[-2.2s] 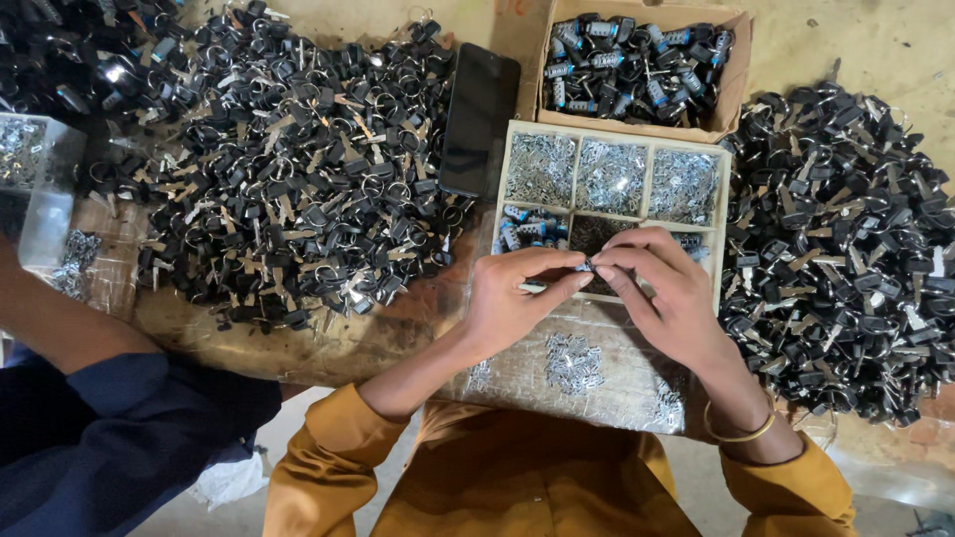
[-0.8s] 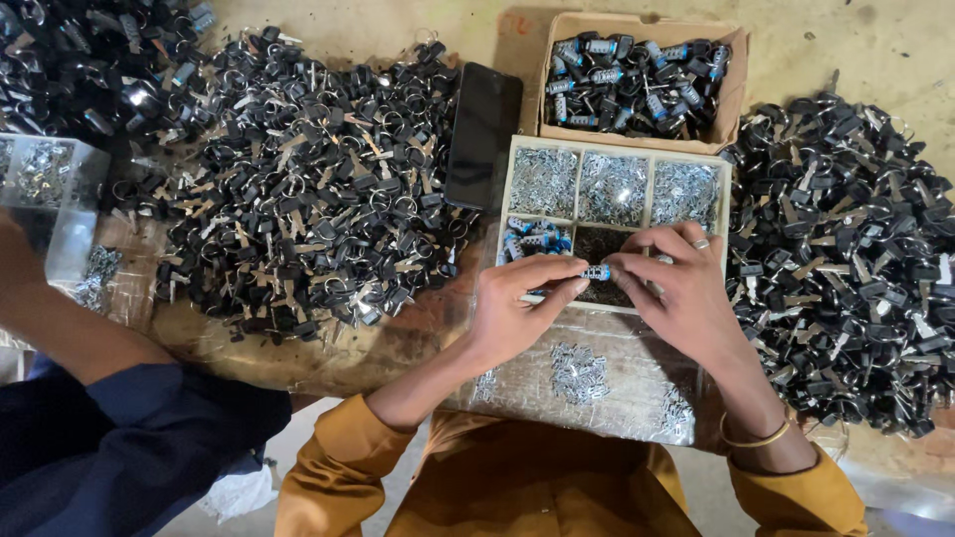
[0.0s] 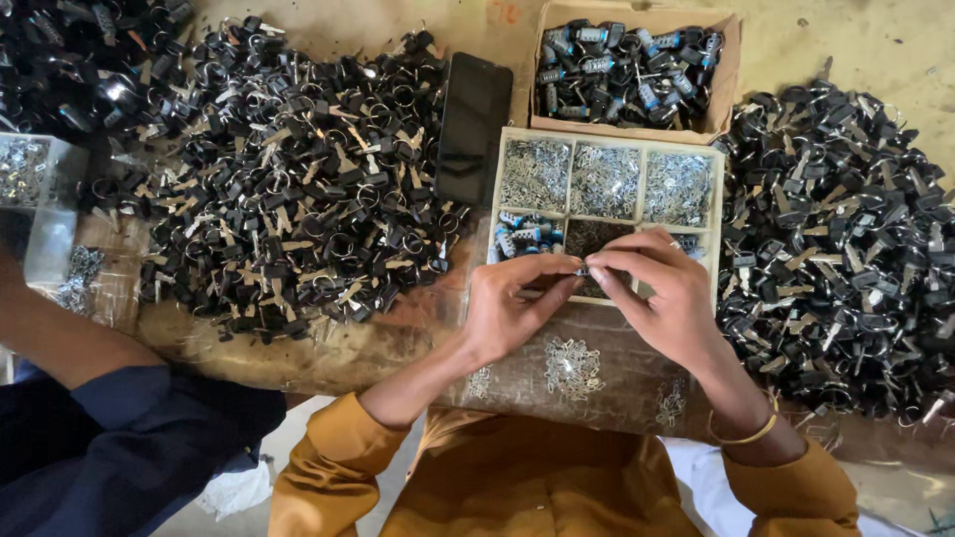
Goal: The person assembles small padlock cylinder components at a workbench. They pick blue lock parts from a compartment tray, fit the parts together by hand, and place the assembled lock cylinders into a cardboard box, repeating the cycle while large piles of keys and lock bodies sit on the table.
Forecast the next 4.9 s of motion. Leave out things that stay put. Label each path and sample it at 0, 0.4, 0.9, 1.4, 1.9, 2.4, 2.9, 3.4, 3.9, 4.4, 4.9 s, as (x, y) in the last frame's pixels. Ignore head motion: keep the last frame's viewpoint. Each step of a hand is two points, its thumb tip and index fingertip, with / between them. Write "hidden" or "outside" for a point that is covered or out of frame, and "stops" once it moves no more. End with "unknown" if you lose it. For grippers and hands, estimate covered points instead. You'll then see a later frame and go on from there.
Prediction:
blue and silver lock cylinder: (582, 270) (588, 268) (588, 268) (582, 269) (587, 267) (592, 270) (587, 273) (585, 272) (592, 270) (580, 332) (566, 436)
black-headed keys on a ring: hidden hidden hidden hidden hidden hidden hidden hidden (693, 333) (668, 329) (652, 330)
left hand: (571, 283)/(575, 261) (571, 280)/(570, 260) (571, 282)/(572, 260) (567, 284)/(568, 265) (568, 283)/(568, 264) (572, 284)/(573, 266) (569, 287)/(572, 268) (568, 285)/(570, 267) (575, 282)/(575, 267) (564, 346)/(561, 328) (556, 447)/(556, 430)
right hand: (596, 270)/(595, 259) (607, 266)/(601, 249) (609, 264)/(608, 258) (594, 269)/(592, 257) (605, 266)/(605, 257) (613, 258)/(609, 248) (602, 267)/(597, 257) (603, 272)/(593, 255) outside/(882, 381) (674, 345)/(689, 332) (641, 441)/(664, 415)

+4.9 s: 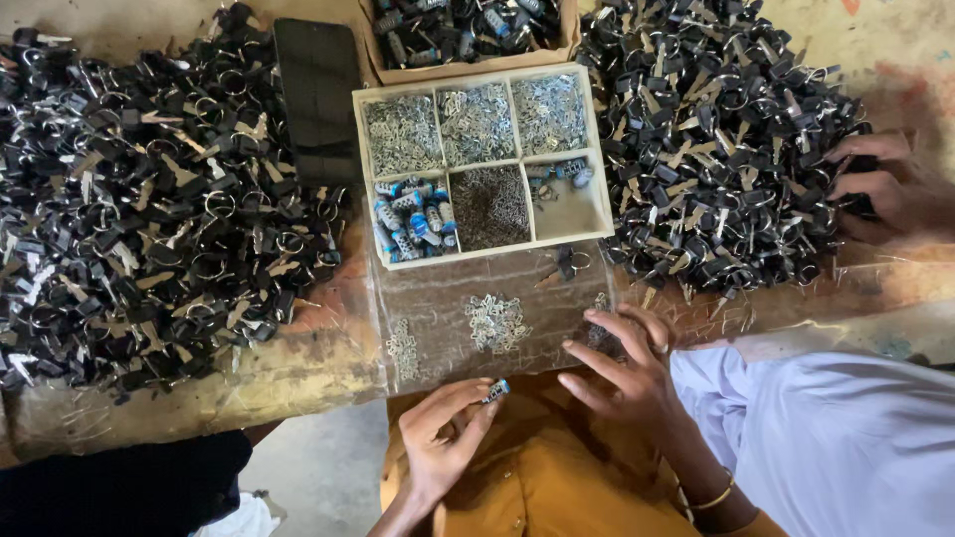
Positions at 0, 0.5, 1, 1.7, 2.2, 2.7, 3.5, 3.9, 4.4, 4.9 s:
blue and silver lock cylinder: (494, 392) (495, 379) (493, 377) (489, 379) (489, 376) (484, 381) (407, 405) (476, 383) (486, 383) (503, 389)
left hand: (488, 406)/(483, 390) (489, 394)/(483, 377) (489, 394)/(483, 379) (484, 396)/(478, 379) (484, 394)/(477, 377) (479, 401)/(473, 390) (405, 423)/(396, 410) (469, 405)/(461, 390) (483, 400)/(475, 384) (494, 409)/(491, 399)
right hand: (566, 375)/(580, 343) (565, 382)/(558, 374) (507, 379)/(513, 367) (522, 383)/(530, 351) (515, 381)/(516, 373) (495, 394)/(500, 381) (440, 404)/(429, 378) (509, 379)/(502, 370) (501, 393)/(508, 365) (516, 399)/(515, 388)

